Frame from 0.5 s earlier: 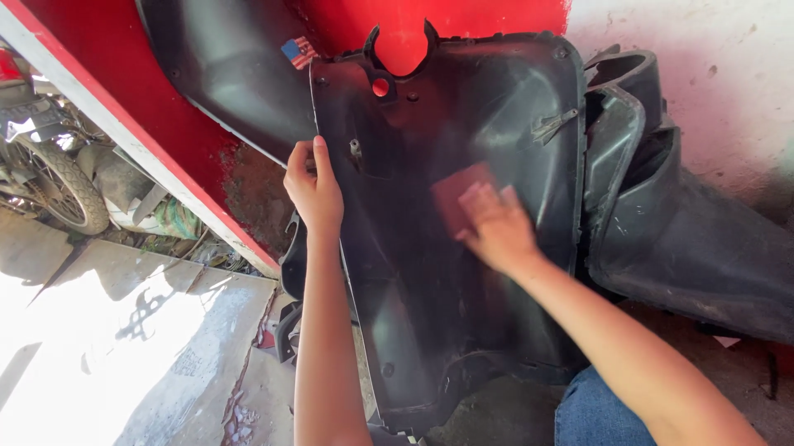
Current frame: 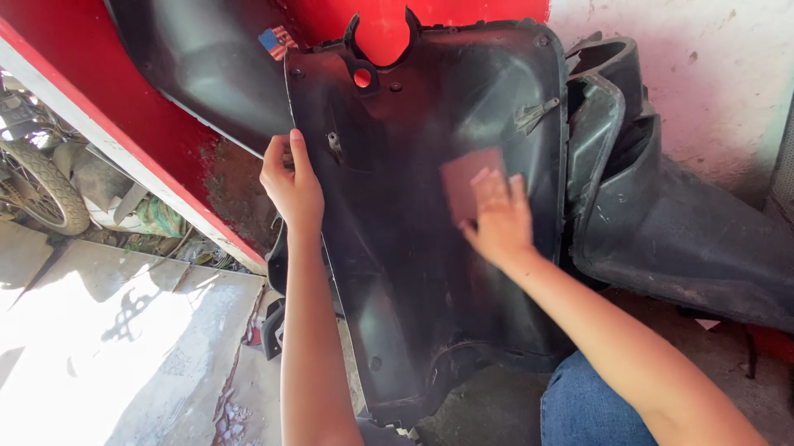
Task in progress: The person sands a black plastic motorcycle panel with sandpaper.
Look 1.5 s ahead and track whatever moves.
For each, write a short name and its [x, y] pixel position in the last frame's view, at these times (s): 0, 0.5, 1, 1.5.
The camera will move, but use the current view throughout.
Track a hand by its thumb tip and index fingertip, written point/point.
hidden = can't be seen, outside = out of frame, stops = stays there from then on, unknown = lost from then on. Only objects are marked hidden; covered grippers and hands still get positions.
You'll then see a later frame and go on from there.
reddish-brown sandpaper sheet: [474, 186] [529, 197] [529, 150] [532, 230]
right hand: [462, 228]/[475, 179] [508, 246]/[539, 190] [506, 188]/[538, 139] [510, 274]/[540, 219]

